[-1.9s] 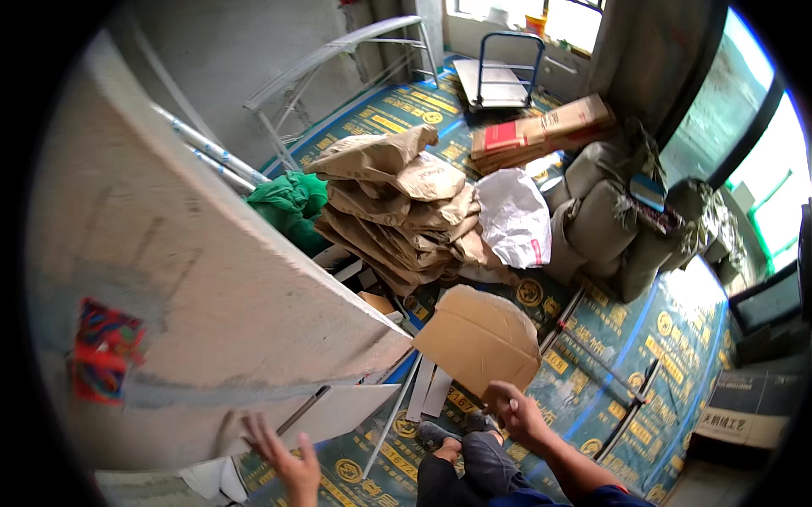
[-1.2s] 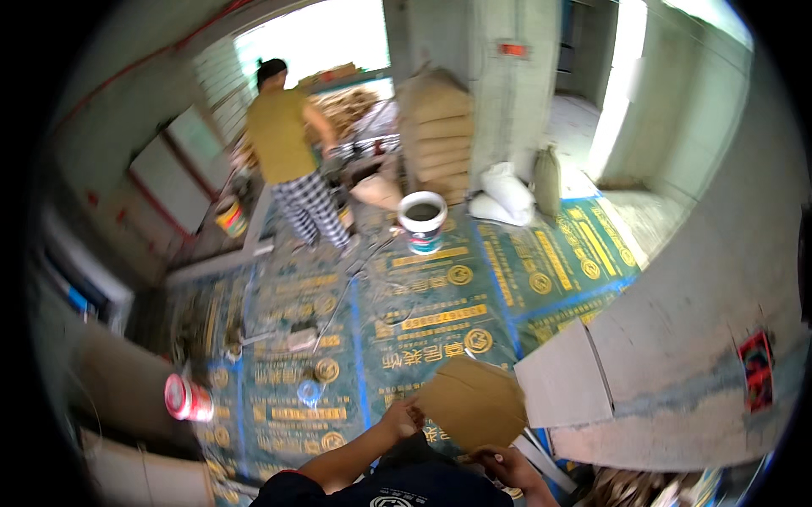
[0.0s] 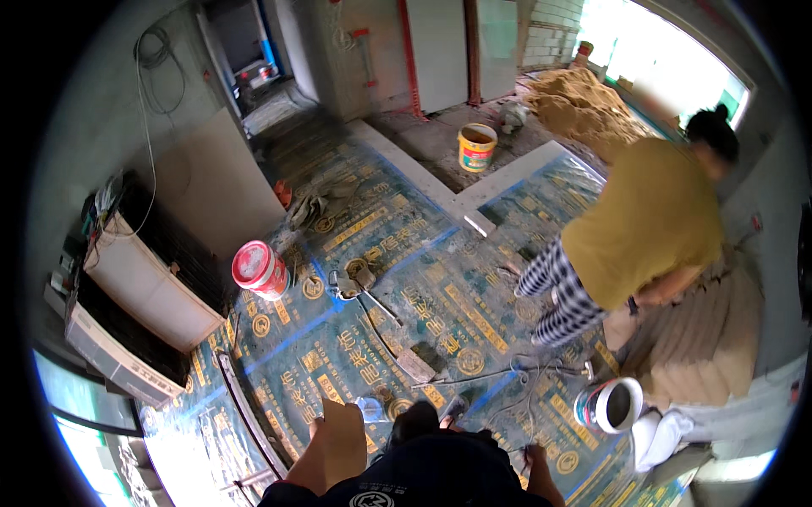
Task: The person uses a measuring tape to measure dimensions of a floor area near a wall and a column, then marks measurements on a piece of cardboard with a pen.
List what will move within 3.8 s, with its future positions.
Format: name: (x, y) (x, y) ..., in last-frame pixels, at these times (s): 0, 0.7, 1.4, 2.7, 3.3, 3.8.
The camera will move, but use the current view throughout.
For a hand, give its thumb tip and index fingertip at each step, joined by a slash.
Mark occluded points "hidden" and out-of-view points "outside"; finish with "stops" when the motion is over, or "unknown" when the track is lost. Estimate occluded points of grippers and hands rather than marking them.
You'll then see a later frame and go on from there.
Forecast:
brown cardboard piece: (340, 440) (348, 253) (340, 226) (302, 151) (269, 116) (271, 95)
left hand: (350, 409)/(346, 414) (319, 251)/(318, 255) (341, 233)/(349, 238) (288, 155)/(292, 160) (262, 114)/(264, 119) (266, 95)/(267, 99)
right hand: (536, 452)/(539, 454) (518, 309)/(522, 309) (434, 174)/(436, 175) (322, 98)/(325, 101) (331, 111)/(333, 115) (275, 87)/(276, 92)

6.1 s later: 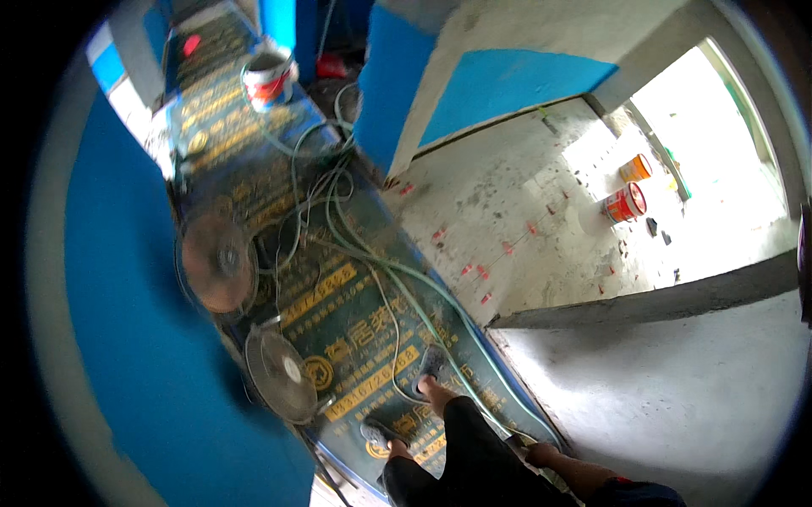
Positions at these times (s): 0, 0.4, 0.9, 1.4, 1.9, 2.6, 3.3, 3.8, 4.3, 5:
brown cardboard piece: (518, 446) (494, 340) (513, 263) (522, 297) (590, 205) (622, 134) (626, 116) (630, 117) (633, 116) (636, 141)
long metal ruler: hidden hidden hidden hidden (525, 118) (639, 96) (645, 110) (637, 107) (653, 114) (645, 122)
white marker pen with pink cap: hidden hidden hidden hidden hidden (656, 152) (650, 123) (655, 131) (645, 125) hidden
left hand: (377, 449)/(376, 455) (369, 322)/(361, 333) (440, 194)/(427, 201) (519, 125)/(506, 126) (522, 114)/(512, 113) (613, 87)/(605, 86) (630, 102)/(623, 99) (632, 100)/(628, 99) (638, 97)/(634, 94) (632, 106)/(629, 104)
right hand: (526, 459)/(528, 457) (502, 341)/(503, 343) (519, 252)/(516, 247) (542, 283)/(539, 288) (601, 194)/(599, 197) (652, 146)/(651, 148) (649, 119)/(648, 122) (653, 126)/(652, 131) (643, 120)/(640, 122) (646, 138)/(646, 142)

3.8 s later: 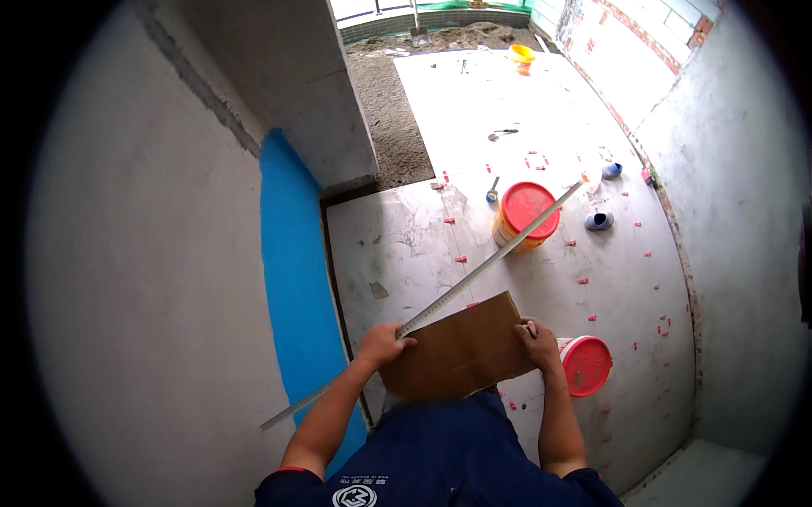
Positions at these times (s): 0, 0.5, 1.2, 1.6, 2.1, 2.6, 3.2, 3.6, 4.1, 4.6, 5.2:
brown cardboard piece: (457, 351) (430, 243) (475, 214) (461, 223) (466, 217) (461, 210) (452, 200) stops
long metal ruler: (434, 305) (442, 145) (437, 144) (413, 159) (449, 197) (444, 193) (440, 188) (425, 191) (423, 196) (422, 195) (417, 192)
white marker pen with pink cap: (532, 328) (478, 256) hidden hidden hidden (479, 232) (487, 230) (461, 207) (421, 244) (427, 239) (419, 212)
left hand: (416, 341)/(402, 333) (388, 225)/(374, 227) (393, 198)/(384, 198) (379, 193)/(373, 194) (405, 222)/(398, 222) (409, 219)/(403, 219) (409, 216)/(405, 217) (396, 224)/(392, 226) (397, 237)/(395, 232) (407, 232)/(406, 235) (409, 221)/(411, 225)
right hand: (519, 326)/(522, 323) (464, 251)/(462, 255) (487, 205)/(493, 201) (474, 208)/(479, 207) (483, 211)/(493, 210) (468, 230)/(476, 231) (479, 226)/(484, 229) (458, 209)/(458, 211) (422, 244)/(424, 246) (424, 238)/(426, 244) (421, 206)/(420, 210)

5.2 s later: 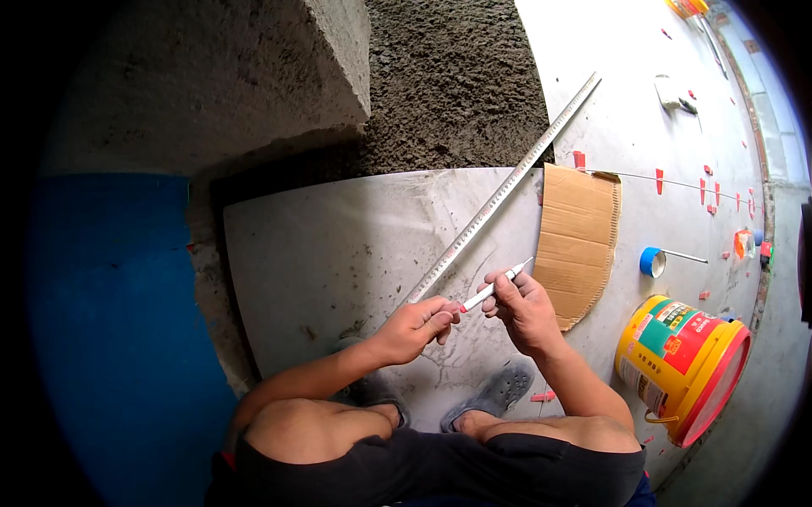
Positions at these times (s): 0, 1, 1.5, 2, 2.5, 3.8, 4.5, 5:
long metal ruler: (495, 203) (514, 178) (442, 197) (362, 222) (277, 285) (252, 280) (272, 281) (332, 252)
white marker pen with pink cap: (491, 289) (513, 270) (553, 250) (550, 258) (531, 269) (531, 294) (520, 299) (495, 300)
left hand: (452, 314)/(456, 321) (467, 253)/(450, 243) (357, 375)/(361, 373) (335, 368)/(339, 375) (305, 390)/(315, 399) (276, 367)/(279, 371) (299, 347)/(306, 357) (347, 328)/(348, 342)
right hand: (505, 275)/(492, 277) (535, 254)/(528, 261) (575, 235)/(569, 240) (569, 243)/(563, 249) (549, 253)/(547, 258) (546, 275)/(544, 283) (535, 282)/(532, 290) (505, 283)/(503, 291)

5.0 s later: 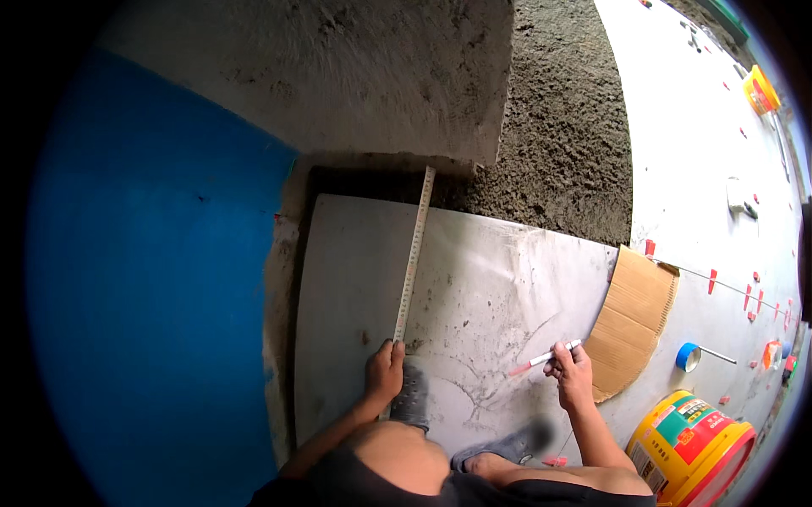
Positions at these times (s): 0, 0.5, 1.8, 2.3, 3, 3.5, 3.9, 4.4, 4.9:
brown cardboard piece: (629, 322) (629, 322) (629, 322) (629, 322) (615, 335) (600, 319) (583, 297) stops
long metal ruler: (410, 273) (434, 295) (436, 287) (429, 287) (437, 288) stops
white marker pen with pink cap: (546, 357) (549, 368) (551, 356) (544, 358) (644, 384) (653, 398) (666, 369) (606, 433) (595, 437)
left hand: (401, 345)/(395, 359) (430, 348)/(423, 357) (433, 329)/(422, 337) (428, 331)/(418, 339) (519, 334)/(513, 334) (563, 364)/(565, 366) (557, 358)/(561, 356) (563, 361)/(565, 360) (563, 365)/(566, 361)
right hand: (559, 344)/(554, 350) (562, 354)/(557, 361) (562, 342)/(559, 350) (557, 344)/(554, 352) (630, 373)/(633, 380) (660, 385)/(658, 367) (674, 397)/(630, 369) (576, 406)/(585, 400) (566, 406)/(576, 404)

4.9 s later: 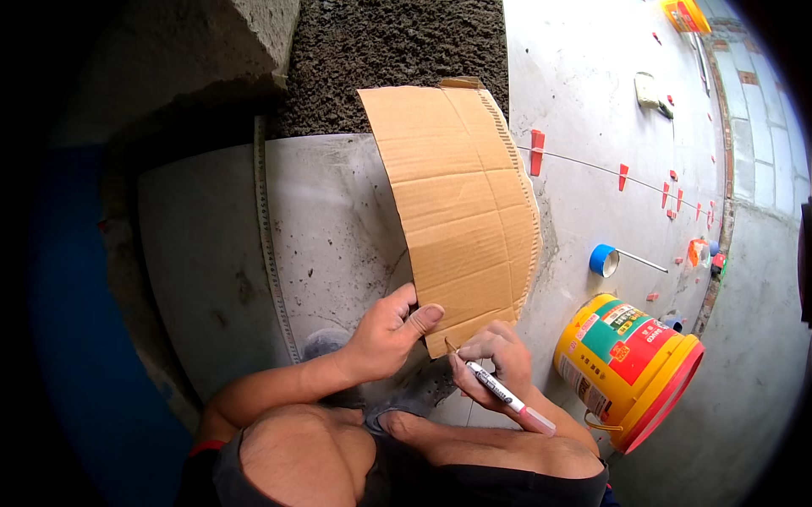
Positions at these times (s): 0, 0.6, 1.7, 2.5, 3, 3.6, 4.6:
brown cardboard piece: (457, 213) (459, 215) (438, 196) (439, 196) (438, 195) (435, 195) (449, 216)
white marker pen with pink cap: (504, 394) (522, 390) (531, 372) (481, 386) (491, 381) (494, 377) (516, 379)
left hand: (438, 310)/(444, 299) (433, 309)/(442, 297) (400, 292)/(408, 287) (402, 299)/(414, 288) (398, 298)/(406, 289) stops
right hand: (457, 358)/(468, 357) (473, 358)/(487, 358) (483, 345)/(495, 338) (444, 359)/(449, 351) (455, 353)/(462, 344) (459, 351)/(467, 342) (478, 351)/(483, 348)

